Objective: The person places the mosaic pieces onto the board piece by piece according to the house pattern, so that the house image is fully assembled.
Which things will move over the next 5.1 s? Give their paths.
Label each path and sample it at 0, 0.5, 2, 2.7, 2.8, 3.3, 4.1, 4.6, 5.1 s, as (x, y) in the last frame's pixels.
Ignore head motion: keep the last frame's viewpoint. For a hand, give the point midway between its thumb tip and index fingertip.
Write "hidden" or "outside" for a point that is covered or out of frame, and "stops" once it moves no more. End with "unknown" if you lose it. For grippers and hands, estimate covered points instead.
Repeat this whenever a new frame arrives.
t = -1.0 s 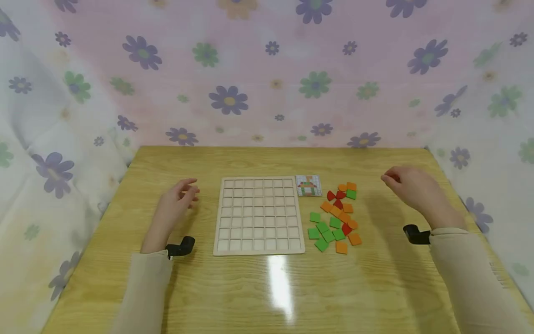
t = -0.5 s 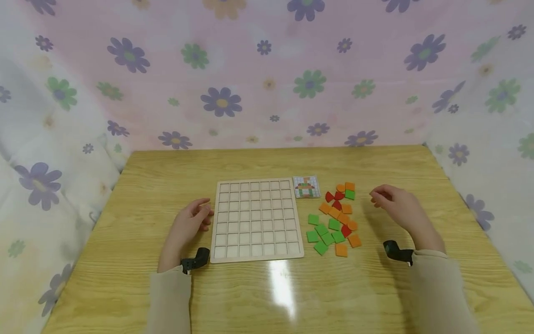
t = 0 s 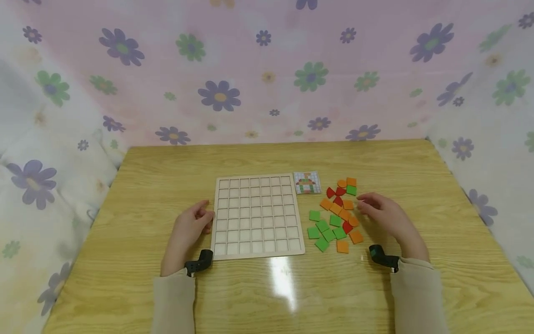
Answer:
green square tile: (335, 221) (335, 221) (335, 221) (331, 220) (332, 218) (327, 208) (302, 212) (286, 219) (269, 229)
right hand: (364, 202) (354, 204) (339, 218) (335, 220) (334, 219) (328, 210) (305, 213) (290, 220) (273, 231)

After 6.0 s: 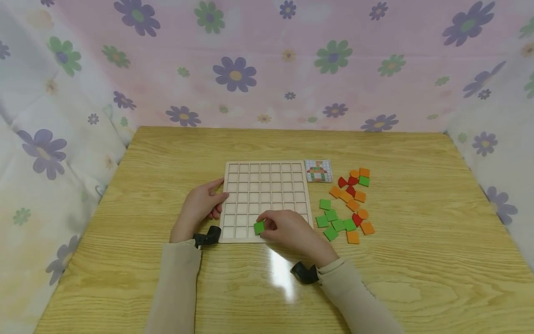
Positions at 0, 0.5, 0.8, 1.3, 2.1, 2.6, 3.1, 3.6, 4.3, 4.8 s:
right hand: (264, 230) (261, 233) (259, 234) (258, 235) (263, 230) (275, 221) (288, 215) (302, 209) (319, 204) (330, 200)

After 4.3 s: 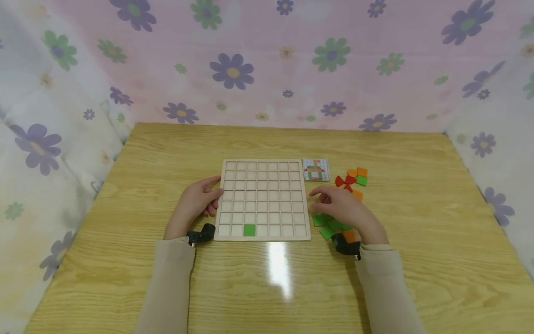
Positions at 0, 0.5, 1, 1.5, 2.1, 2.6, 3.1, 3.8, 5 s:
green square tile: (322, 203) (322, 203) (321, 203) (320, 202) (321, 202) (320, 204) (314, 202) (307, 196) (288, 198)
right hand: (315, 203) (327, 200) (326, 203) (324, 204) (325, 204) (324, 206) (320, 203) (313, 198) (293, 197)

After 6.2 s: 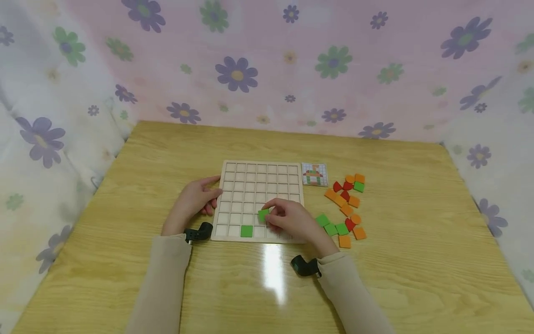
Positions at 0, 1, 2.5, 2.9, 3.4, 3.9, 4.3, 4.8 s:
green square tile: (264, 215) (252, 218) (248, 218) stops
right hand: (268, 215) (256, 217) (251, 218) (250, 219) (251, 213) (263, 208) (281, 197) (288, 195)

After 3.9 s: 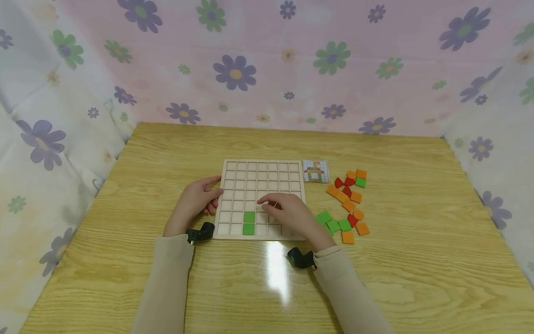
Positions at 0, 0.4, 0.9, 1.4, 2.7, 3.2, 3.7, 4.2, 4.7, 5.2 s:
green square tile: (325, 216) (325, 216) (325, 216) (325, 216) (325, 216) (324, 215) (323, 213) (322, 209) (318, 201) (320, 198)
right hand: (265, 206) (282, 194) (290, 192) (307, 190) (328, 216) (328, 214) (327, 215) (326, 211) (324, 203) (324, 201)

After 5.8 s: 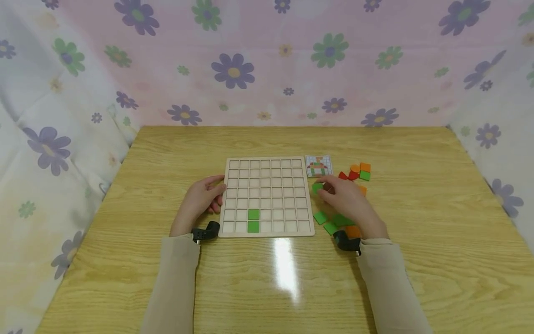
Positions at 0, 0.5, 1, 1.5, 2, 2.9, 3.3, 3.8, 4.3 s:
green square tile: (318, 188) (306, 191) (298, 194) (282, 202) (264, 211) (254, 202) stops
right hand: (321, 188) (310, 190) (302, 194) (287, 202) (268, 210) (259, 203) stops

